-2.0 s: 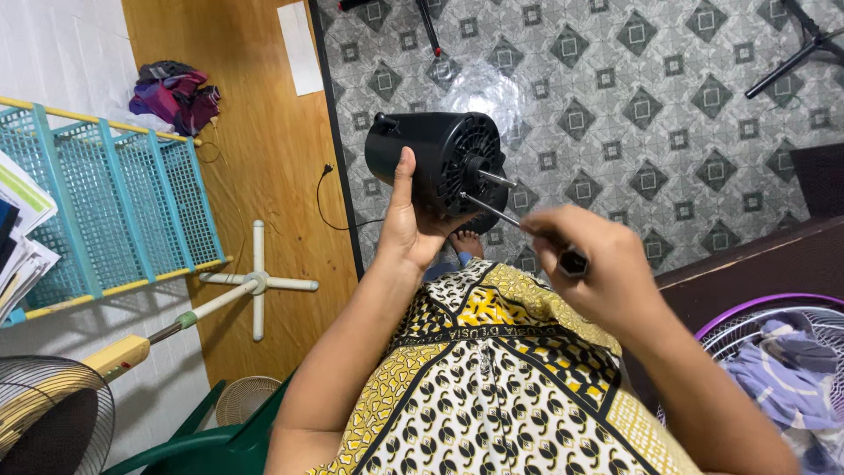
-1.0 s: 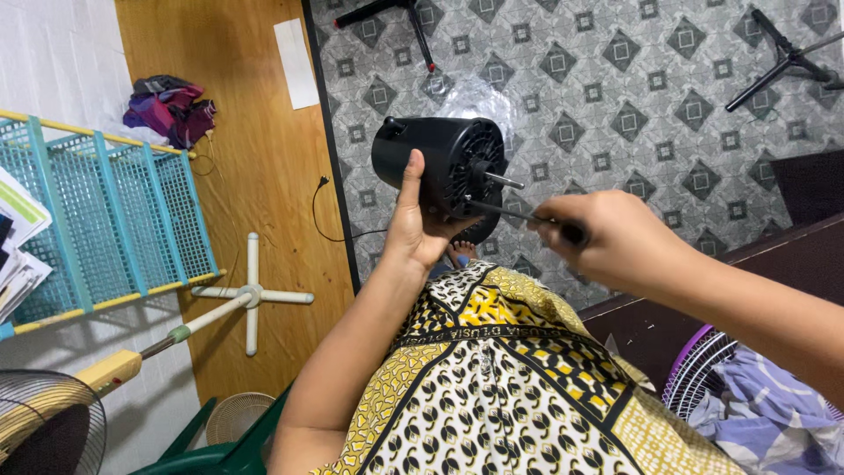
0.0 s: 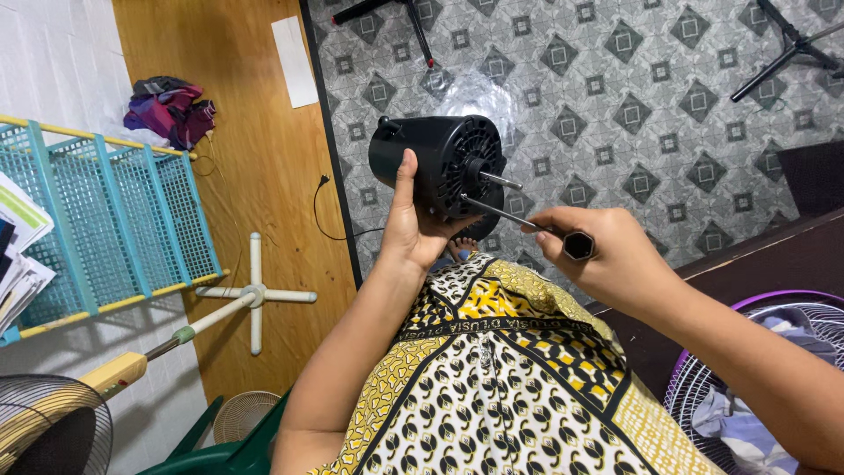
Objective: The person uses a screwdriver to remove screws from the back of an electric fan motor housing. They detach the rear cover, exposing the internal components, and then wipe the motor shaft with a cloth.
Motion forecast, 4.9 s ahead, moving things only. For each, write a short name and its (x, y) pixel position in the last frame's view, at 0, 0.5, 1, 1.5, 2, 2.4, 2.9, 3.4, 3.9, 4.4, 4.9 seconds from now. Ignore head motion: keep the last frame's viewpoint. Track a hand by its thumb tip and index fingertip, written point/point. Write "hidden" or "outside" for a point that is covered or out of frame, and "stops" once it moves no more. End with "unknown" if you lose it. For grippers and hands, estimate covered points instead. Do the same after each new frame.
black pedestal fan with bare motor head: (442, 165) (441, 163) (441, 161) (441, 166) (440, 162) (443, 156) (443, 150) (434, 142) (429, 141) (427, 126) (432, 110)
T-handle screwdriver: (541, 230) (535, 229) (534, 226) (537, 223) (528, 213) (541, 207) (518, 210) (523, 178) (511, 181) (512, 160) (532, 215)
left hand: (401, 156)/(444, 154) (401, 155)/(443, 153) (399, 154)/(445, 150) (398, 156)/(444, 153) (393, 155)/(437, 150) (394, 136)/(438, 136) (396, 137)/(441, 129) (389, 128)/(435, 125) (383, 122)/(431, 119) (378, 113)/(431, 111) (399, 95)/(416, 80)
right hand: (540, 239)/(531, 226) (537, 241)/(528, 228) (537, 241)/(536, 215) (552, 245)/(548, 199) (555, 244)/(558, 225) (572, 235)/(539, 204) (559, 224)/(553, 197) (550, 212)/(535, 183) (553, 195)/(536, 173) (535, 184)/(532, 175) (546, 101)/(587, 61)

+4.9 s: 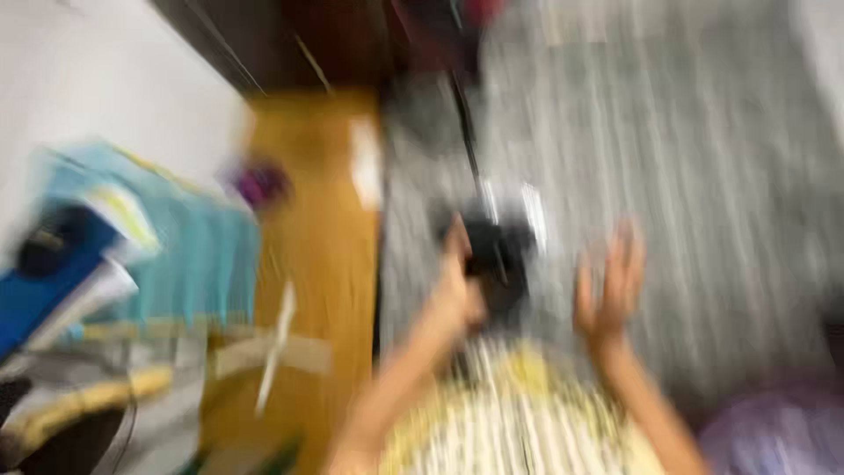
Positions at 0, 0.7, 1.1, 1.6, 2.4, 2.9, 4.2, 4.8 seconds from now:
black pedestal fan with bare motor head: (491, 257) (505, 343) (479, 347) (463, 302) (495, 314) (513, 322) (526, 354) (526, 354)
T-handle screwdriver: (567, 350) (582, 411) (582, 411) (582, 411) (582, 411) (531, 374) (457, 387) (439, 365)
left hand: (471, 242)/(480, 236) (472, 324)/(503, 323) (423, 335)/(466, 337) (479, 357)/(453, 321) unknown
right hand: (585, 257)/(612, 236) outside outside (484, 472)/(485, 466) (527, 377)/(535, 379) (524, 386)/(534, 384) (511, 400)/(509, 399) (557, 384)/(557, 380)

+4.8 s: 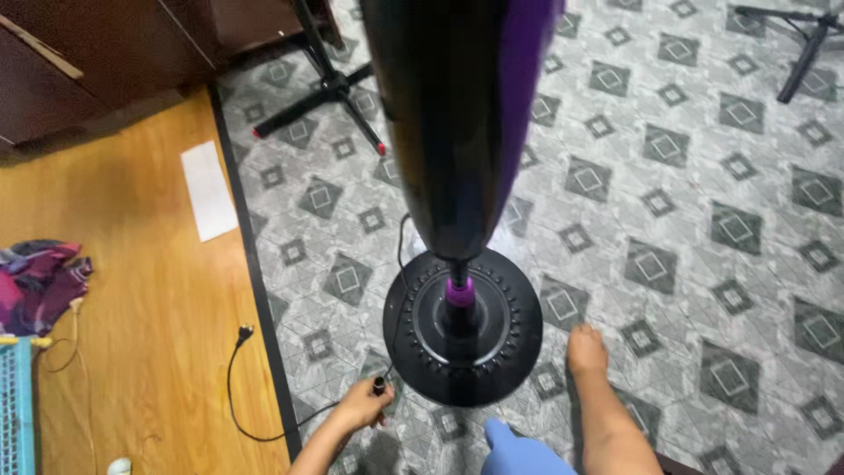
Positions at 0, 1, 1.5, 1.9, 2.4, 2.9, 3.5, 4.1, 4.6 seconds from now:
black pedestal fan with bare motor head: (455, 178) (455, 178) (455, 178) (455, 178) (438, 263) (450, 251) (455, 246) (465, 235) (463, 235)
T-handle screwdriver: (380, 387) outside outside (819, 398) (680, 344) (723, 356) outside (563, 327) (587, 304)
left hand: (393, 392)/(390, 392) outside unknown
right hand: (572, 323)/(568, 316) outside outside unknown

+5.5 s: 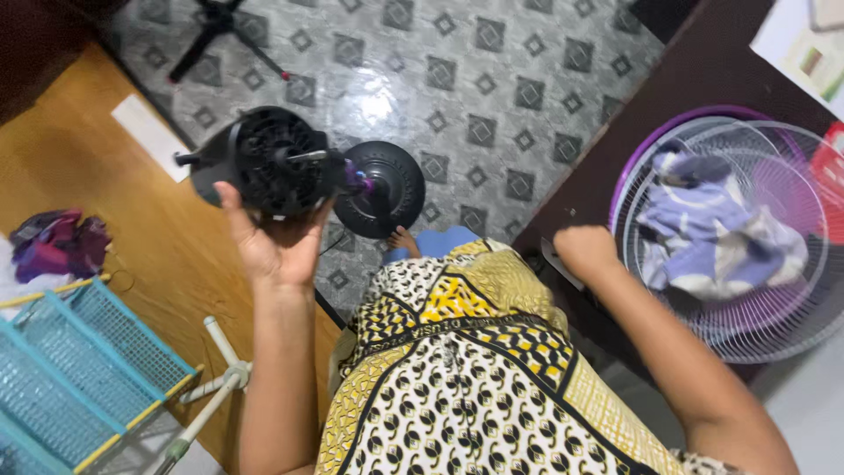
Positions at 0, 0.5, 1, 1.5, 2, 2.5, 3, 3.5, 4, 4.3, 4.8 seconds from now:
black pedestal fan with bare motor head: (287, 165) (292, 160) (298, 153) (295, 143) (301, 148) (295, 160) (266, 145) (268, 143) (270, 131) (269, 135) (283, 140)
T-handle screwdriver: (513, 220) (579, 226) (464, 186) (341, 201) (415, 190) (432, 10) (308, 43) (277, 89) (293, 69) (318, 54) (360, 110)
left hand: (216, 191)/(262, 157) (217, 184)/(276, 156) (230, 180)/(287, 162) (238, 178)/(300, 168) (238, 189)/(276, 171) (256, 176)/(213, 150) (225, 155)/(201, 136) (231, 156)/(210, 139) (223, 149)/(201, 135) (229, 140)/(203, 126) (281, 150)/(191, 96)
right hand: (568, 249)/(570, 252) (585, 235)/(588, 227) (443, 183)/(436, 168) (334, 185)/(326, 164) (389, 165)/(394, 163) (411, 16)/(401, 4) (275, 33)/(273, 33) (261, 97)/(257, 101) (260, 70)/(260, 75) (298, 68)/(294, 72) (318, 126)/(318, 106)

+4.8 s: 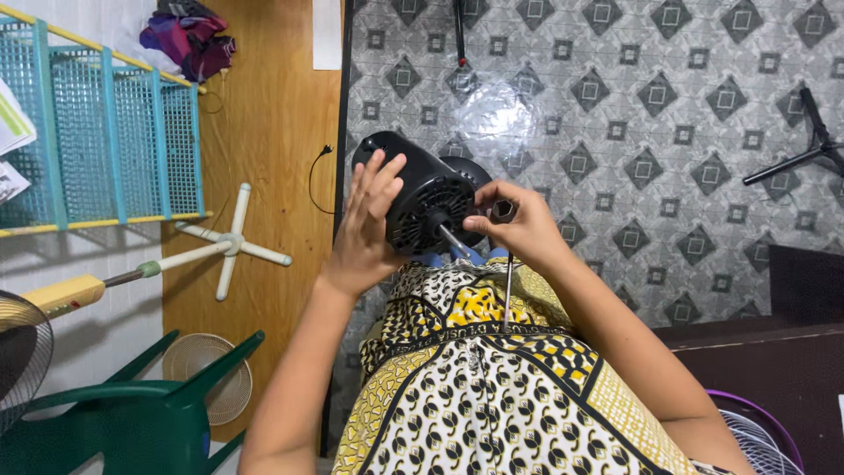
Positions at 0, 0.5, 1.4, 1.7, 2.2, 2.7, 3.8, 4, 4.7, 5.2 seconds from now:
black pedestal fan with bare motor head: (425, 198) (430, 196) (472, 239) (475, 231) (479, 202) (524, 137) (527, 143) (536, 153) (517, 145) (514, 146)
T-handle screwdriver: (508, 244) (509, 251) (585, 316) (579, 326) (578, 348) (530, 305) (507, 262) (533, 239) (548, 216) (549, 218)
left hand: (426, 239)/(404, 181) (420, 226)/(408, 178) (455, 265)/(481, 189) (451, 255)/(475, 178) (461, 232)/(470, 135) (507, 163)/(522, 36) (519, 184)/(536, 64) (515, 187)/(542, 71) (497, 188)/(534, 86) (496, 189)/(526, 84)
right hand: (464, 227)/(477, 207) (470, 223)/(491, 205) (632, 301)/(607, 313) (617, 316)/(583, 293) (613, 346)/(583, 313) (551, 269)/(541, 264) (535, 197)/(522, 206) (555, 191)/(541, 189) (540, 159)/(547, 181) (537, 161)/(535, 172)

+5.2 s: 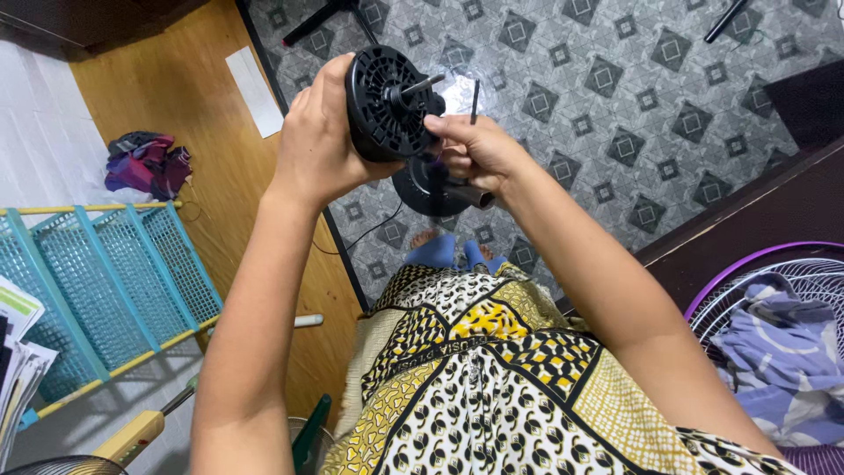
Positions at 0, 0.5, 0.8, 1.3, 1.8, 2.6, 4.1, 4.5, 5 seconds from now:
black pedestal fan with bare motor head: (396, 116) (398, 118) (399, 115) (398, 118) (383, 114) (396, 101) (409, 103) (422, 129) (429, 144)
T-handle screwdriver: (472, 165) (470, 159) (474, 154) (500, 263) (475, 212) (442, 184) (498, 206) (487, 195) (490, 197)
left hand: (399, 160)/(352, 56) (399, 165)/(350, 58) (402, 157)/(348, 51) (408, 161)/(374, 44) (402, 144)/(380, 79) (413, 145)/(364, 20) (420, 144)/(360, 26) (426, 173)/(390, 58) (428, 191)/(401, 81)
right hand: (433, 120)/(439, 132) (427, 122)/(440, 129) (428, 113)/(445, 122) (477, 222)/(469, 237) (467, 207)/(466, 172) (431, 152)/(448, 99) (470, 142)/(468, 132) (457, 141)/(463, 143) (456, 167)/(471, 161)

